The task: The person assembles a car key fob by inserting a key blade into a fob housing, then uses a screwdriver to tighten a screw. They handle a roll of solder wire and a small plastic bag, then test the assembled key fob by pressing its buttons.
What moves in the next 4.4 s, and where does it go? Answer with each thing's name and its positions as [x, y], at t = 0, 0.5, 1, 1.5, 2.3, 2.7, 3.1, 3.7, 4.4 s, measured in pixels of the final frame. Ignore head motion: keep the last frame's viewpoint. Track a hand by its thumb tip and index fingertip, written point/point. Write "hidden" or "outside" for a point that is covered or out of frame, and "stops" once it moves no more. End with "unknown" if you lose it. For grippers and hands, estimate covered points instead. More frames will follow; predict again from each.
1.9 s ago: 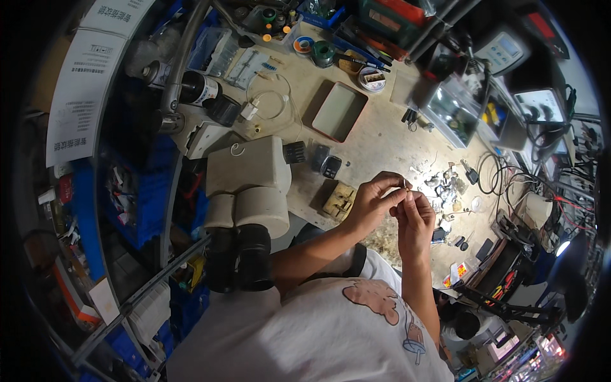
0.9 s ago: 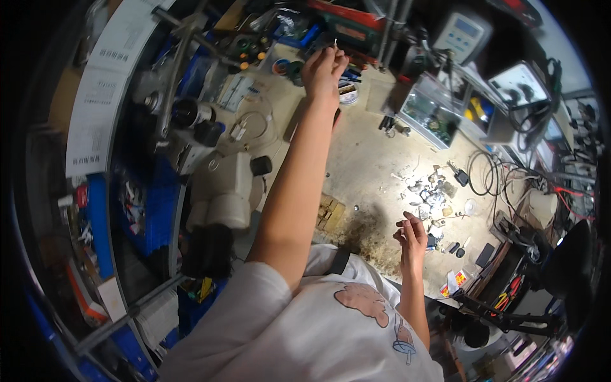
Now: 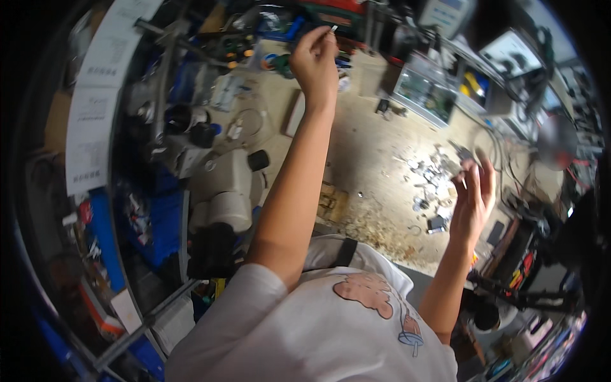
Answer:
bunch of metal key rings: hidden hidden hidden hidden hidden [439, 183] [436, 184] [402, 167] [416, 179]
small metal key blade: [332, 30] [262, 68] hidden hidden hidden hidden hidden hidden hidden
left hand: [328, 38]/[326, 33] [261, 68]/[258, 67] [264, 66]/[262, 67] [265, 79]/[260, 75] [411, 174]/[409, 165] [403, 180]/[402, 168] [437, 185]/[436, 184] [404, 171]/[404, 170] [414, 181]/[415, 179]
right hand: [471, 167]/[474, 149] [436, 206]/[438, 198] [428, 208]/[427, 203] [424, 217]/[424, 211] [441, 185]/[443, 186] [447, 176]/[448, 177] [440, 195]/[438, 195] [408, 193]/[405, 187] [427, 219]/[419, 222]

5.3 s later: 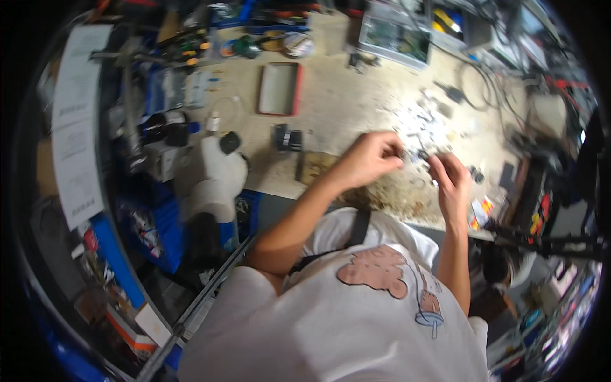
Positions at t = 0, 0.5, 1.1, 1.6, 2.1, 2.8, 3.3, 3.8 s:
bunch of metal key rings: [406, 155] [406, 155] [412, 163] [405, 147] [395, 117] [401, 155] [394, 152] [404, 174]
left hand: [400, 162]/[401, 154] [399, 155]/[403, 153] [406, 164]/[409, 160] [397, 146]/[396, 144] [391, 122]/[393, 115] [395, 159]/[397, 155] [391, 149]/[393, 149] [397, 177]/[401, 171]
right hand: [430, 157]/[428, 162] [433, 151]/[434, 156] [429, 157]/[430, 159] [425, 157]/[427, 162] [427, 151]/[427, 157] [409, 201]/[411, 203] [403, 202]/[405, 205] [428, 174]/[430, 178]

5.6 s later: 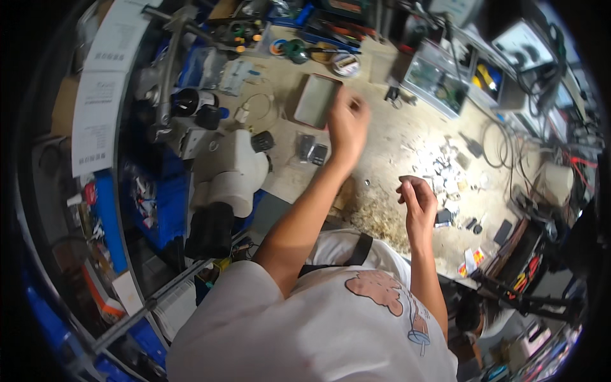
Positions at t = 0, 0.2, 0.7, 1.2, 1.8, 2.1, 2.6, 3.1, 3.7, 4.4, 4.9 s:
black and silver remote fob: [443, 217] [443, 217] [443, 217] [443, 217] [443, 217] [443, 217] [443, 217] [443, 217] [446, 213] [436, 206] [385, 117]
thin red and white wire: [469, 192] [469, 192] [469, 192] [469, 192] [468, 194] [461, 196] [454, 210] stops
left hand: [366, 104]/[362, 102] [266, 61]/[268, 59] [257, 62]/[260, 58] [338, 89]/[336, 83] [413, 168]/[415, 156] [422, 184]/[420, 176] [406, 173]/[405, 168] [397, 188]/[399, 184] [439, 213]/[440, 198] [429, 196]/[435, 194] [386, 119]/[386, 122]
right hand: [405, 182]/[400, 180] [414, 192]/[411, 188] [418, 209]/[416, 207] [451, 223]/[452, 220] [463, 196]/[466, 190] [460, 201]/[463, 201] [454, 221]/[456, 220] [474, 223]/[480, 224] [456, 236]/[463, 233] [449, 231]/[452, 225] [436, 209]/[440, 204]

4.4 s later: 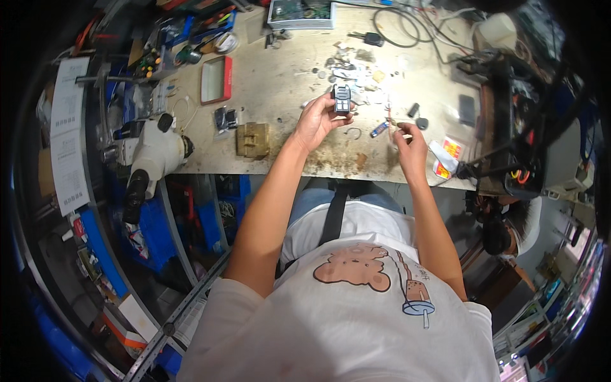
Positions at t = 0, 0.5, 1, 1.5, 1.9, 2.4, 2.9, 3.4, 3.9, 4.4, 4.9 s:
pair of black-headed car keys: [371, 39] [371, 39] [371, 39] [371, 39] [380, 46] [417, 49] [292, 71] [293, 79] stops
black and silver remote fob: [341, 99] [273, 60] [303, 40] [298, 38] [298, 38] [298, 38] [298, 38] [298, 38] [298, 38] [326, 42] [328, 15]
small black remote with buttons: [231, 118] [231, 118] [231, 118] [231, 118] [231, 118] [236, 118] [234, 111] [239, 113] [277, 61] [308, 4] hidden
left hand: [337, 99]/[347, 96] [281, 63]/[284, 66] [308, 50]/[308, 49] [305, 80]/[305, 76] [296, 127]/[299, 122] [244, 126]/[220, 117] [246, 118]/[231, 106] [248, 119]/[235, 114] [285, 67]/[273, 63] [322, 20]/[314, 12] [285, 42]/[283, 34]
right hand: [397, 134]/[400, 127] [367, 116]/[371, 110] [370, 122]/[374, 118] [380, 52]/[380, 48] [384, 53]/[389, 43] [407, 52]/[418, 53] [287, 85]/[305, 74] [298, 90]/[308, 78] [305, 51]/[317, 50] [316, 48]/[330, 49] [341, 19]/[344, 21]

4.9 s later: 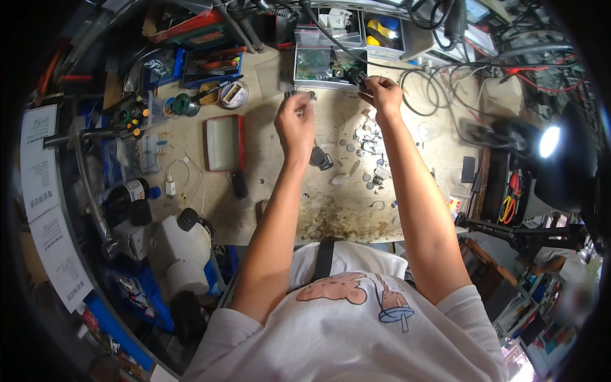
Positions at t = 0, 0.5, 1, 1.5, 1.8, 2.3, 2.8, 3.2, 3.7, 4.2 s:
small plastic bag with black fob part: [239, 184] [237, 184] [239, 183] [280, 189] [242, 175] [214, 170] [203, 154] [216, 150] stops
left hand: [309, 106]/[306, 96] [251, 194]/[245, 186] [249, 188]/[231, 185] [289, 193]/[270, 184] [250, 180]/[236, 175] [223, 169]/[212, 172] [210, 150]/[202, 159] [228, 146]/[211, 147] [326, 166]/[325, 150] [314, 157]/[317, 146]
right hand: [366, 79]/[368, 81] [361, 83]/[362, 78] [365, 176]/[365, 168] [324, 220]/[324, 210] [369, 219]/[369, 211] [388, 226]/[388, 219] [391, 219]/[391, 212] [387, 207]/[387, 200] [389, 217]/[389, 210] [426, 194]/[432, 189]

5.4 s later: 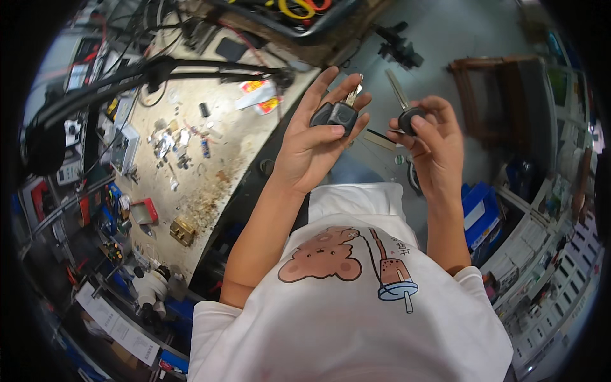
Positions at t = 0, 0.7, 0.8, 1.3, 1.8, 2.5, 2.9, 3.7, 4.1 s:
pair of black-headed car keys: [337, 115] [469, 78] [480, 68] [522, 45] [518, 8] [538, 55] [532, 42] [520, 24] hidden
single key with round black head: [410, 117] [499, 109] [508, 99] [541, 76] [543, 108] hidden hidden hidden hidden
wooden chair with blue quilted cushion: [496, 105] [496, 105] [496, 105] [496, 105] [534, 97] [540, 97] [563, 113] [537, 122] hidden
left hand: [342, 134]/[335, 72] [468, 68]/[472, 58] [479, 60]/[482, 50] [515, 22]/[523, 33] [517, 1]/outside [537, 58]/[541, 61] [576, 113]/[580, 117] [522, 21]/[517, 18] unknown
right hand: [415, 119]/[413, 99] [510, 119]/[492, 96] [520, 111]/[502, 89] [547, 87]/[538, 74] [539, 108]/[539, 103] [549, 128]/[540, 128] [572, 161]/[569, 160] [550, 201]/[548, 205] unknown

